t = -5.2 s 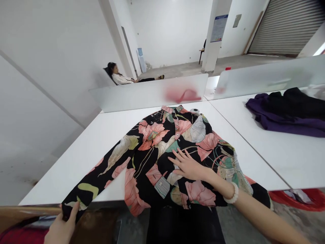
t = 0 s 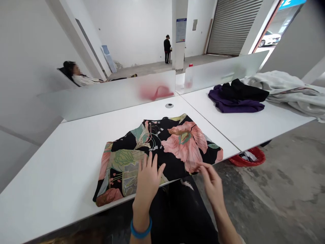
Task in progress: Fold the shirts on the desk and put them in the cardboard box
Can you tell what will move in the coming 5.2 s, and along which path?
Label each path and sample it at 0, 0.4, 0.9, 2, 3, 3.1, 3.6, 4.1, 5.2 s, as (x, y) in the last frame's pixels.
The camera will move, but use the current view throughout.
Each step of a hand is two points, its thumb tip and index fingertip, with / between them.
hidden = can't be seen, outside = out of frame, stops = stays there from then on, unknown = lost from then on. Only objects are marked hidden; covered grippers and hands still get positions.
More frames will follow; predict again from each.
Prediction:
black floral shirt: (156, 157) (157, 155) (176, 157) (146, 161) (145, 163) (143, 166) (150, 161) (141, 171) outside
left hand: (163, 166)/(158, 155) (173, 157)/(167, 147) (187, 156)/(183, 149) (111, 185)/(105, 177) (131, 137)/(129, 135) (118, 146)/(115, 146) (135, 147)/(129, 146) (113, 157)/(110, 155) unknown
right hand: (200, 167)/(195, 164) (208, 161)/(207, 172) (227, 169)/(226, 170) (126, 212)/(117, 191) (159, 186)/(154, 171) (160, 174)/(156, 161) (157, 138)/(164, 139) (141, 139)/(144, 137) outside

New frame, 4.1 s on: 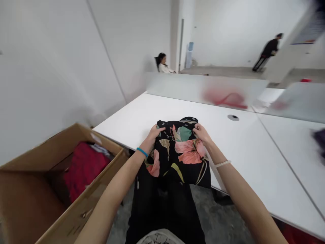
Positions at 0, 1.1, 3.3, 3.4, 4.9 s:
black floral shirt: (178, 150) (68, 174) hidden hidden hidden
purple button-up shirt: (320, 140) hidden outside outside (206, 144)
left hand: (167, 127)/(164, 125) (24, 180)/(7, 179) unknown
right hand: (191, 128)/(195, 128) (79, 143)/(68, 144) outside outside (194, 168)/(190, 159)

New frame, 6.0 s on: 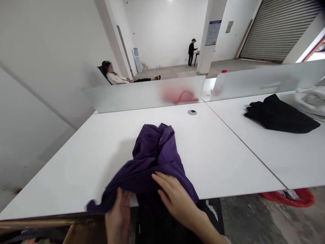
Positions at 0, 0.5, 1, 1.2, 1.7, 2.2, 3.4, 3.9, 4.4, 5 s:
purple button-up shirt: (155, 166) (152, 169) (149, 173) (157, 173) (166, 163) (167, 165) (168, 159) (167, 163) (172, 162) (175, 161)
right hand: (161, 192)/(151, 177) (193, 176)/(183, 170) (172, 177)/(172, 159) (177, 164)/(178, 149) (179, 123)/(182, 124) (181, 130)/(179, 122) (187, 123)/(186, 126) (182, 123)/(182, 127) (197, 103)/(193, 105) (243, 173)/(238, 167)

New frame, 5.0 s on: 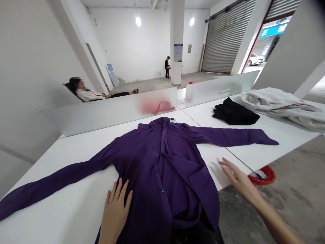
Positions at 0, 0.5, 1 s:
left hand: (128, 193)/(128, 181) (148, 243)/(145, 221) (165, 238)/(171, 228)
right hand: (222, 169)/(218, 164) (198, 170)/(197, 171) outside/(169, 243)

